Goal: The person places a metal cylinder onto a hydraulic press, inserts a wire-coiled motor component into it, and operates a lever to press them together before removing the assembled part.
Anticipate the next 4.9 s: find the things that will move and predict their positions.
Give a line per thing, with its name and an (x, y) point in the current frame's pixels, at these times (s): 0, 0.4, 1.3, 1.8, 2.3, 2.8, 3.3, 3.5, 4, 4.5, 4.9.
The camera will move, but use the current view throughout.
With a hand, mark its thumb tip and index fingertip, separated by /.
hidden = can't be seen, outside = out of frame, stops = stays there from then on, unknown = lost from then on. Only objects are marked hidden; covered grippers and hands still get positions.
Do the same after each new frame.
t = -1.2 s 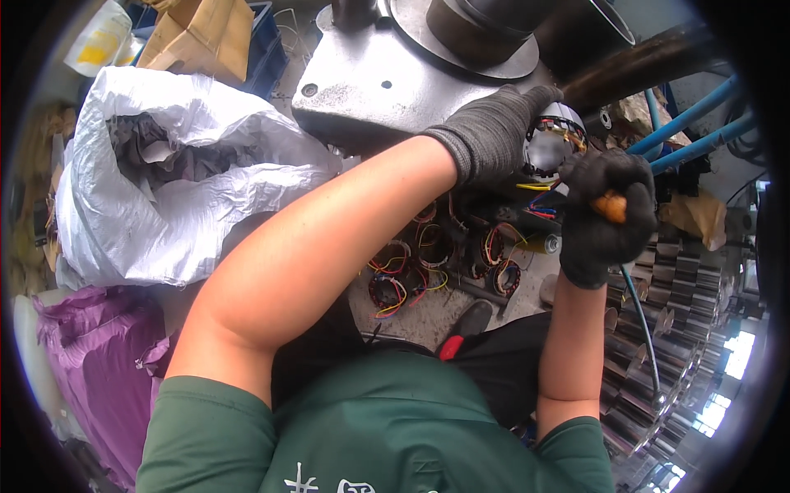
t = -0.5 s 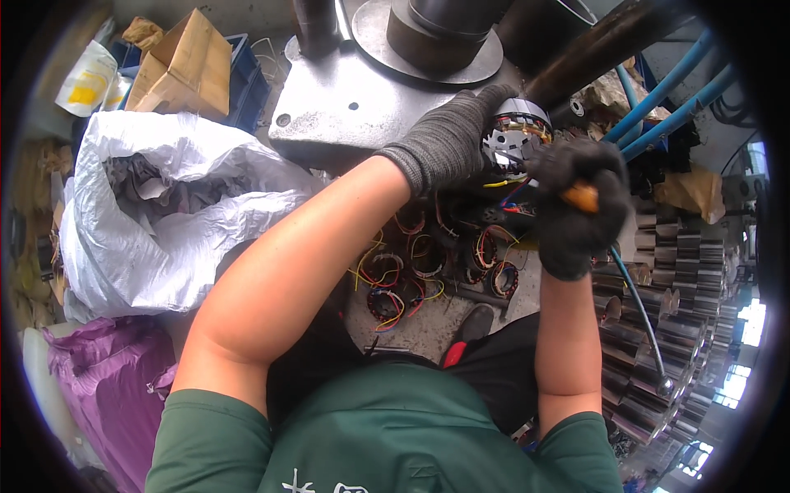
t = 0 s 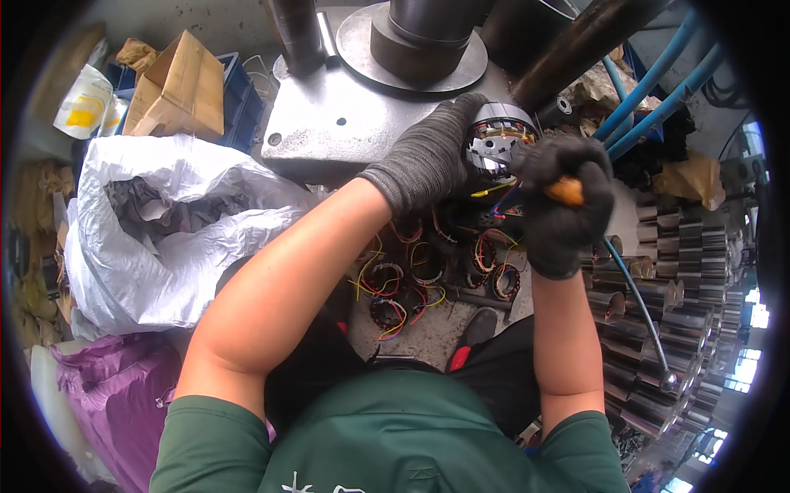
round motor stator with copper coils and colored wires: (501, 141) (492, 135) (486, 134) (487, 135) (490, 134) (494, 140) (505, 141) (488, 141) (516, 180) (592, 249) (569, 258)
screwdriver with orange handle: (554, 186) (549, 191) (552, 203) (549, 207) (542, 213) (570, 196) (547, 247) (528, 253) (515, 293) (515, 293) hidden
left hand: (486, 169)/(482, 103) (491, 156)/(478, 115) (483, 149)/(471, 117) (490, 142)/(475, 118) (484, 159)/(467, 114) (482, 166)/(466, 113) (496, 164)/(488, 106) (465, 146)/(461, 103) (490, 220)/(510, 202) (547, 291)/(544, 226) (531, 328)/(602, 229)
right hand: (593, 172)/(567, 153) (583, 171)/(559, 156) (590, 188)/(562, 166) (588, 198)/(564, 175) (578, 200)/(554, 179) (621, 170)/(580, 157) (542, 229)/(545, 229) (523, 252)/(530, 244) (523, 271)/(573, 205) (652, 265)/(602, 197) (631, 245)/(564, 201)

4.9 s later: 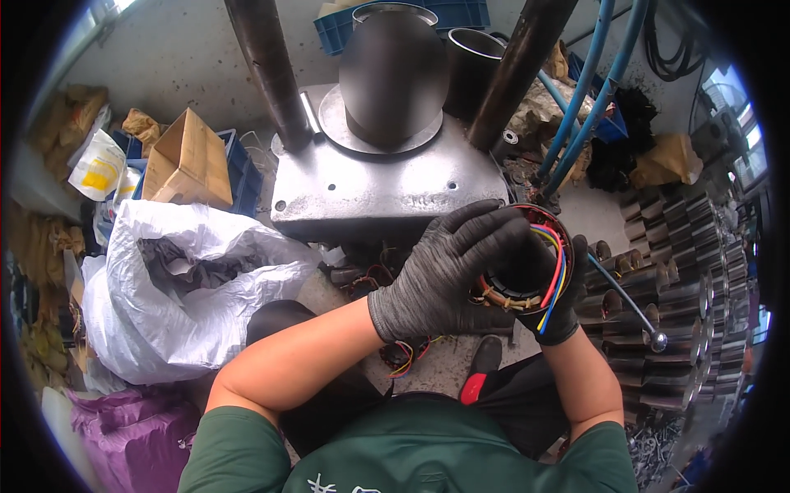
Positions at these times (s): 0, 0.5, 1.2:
round motor stator with copper coils and colored wires: (523, 258) (519, 272) (498, 269)
left hand: (503, 321)/(530, 223) (499, 326)/(510, 266) (496, 265)/(496, 244)
right hand: (583, 234)/(515, 215) (576, 240)/(505, 226) (544, 242)/(482, 225)

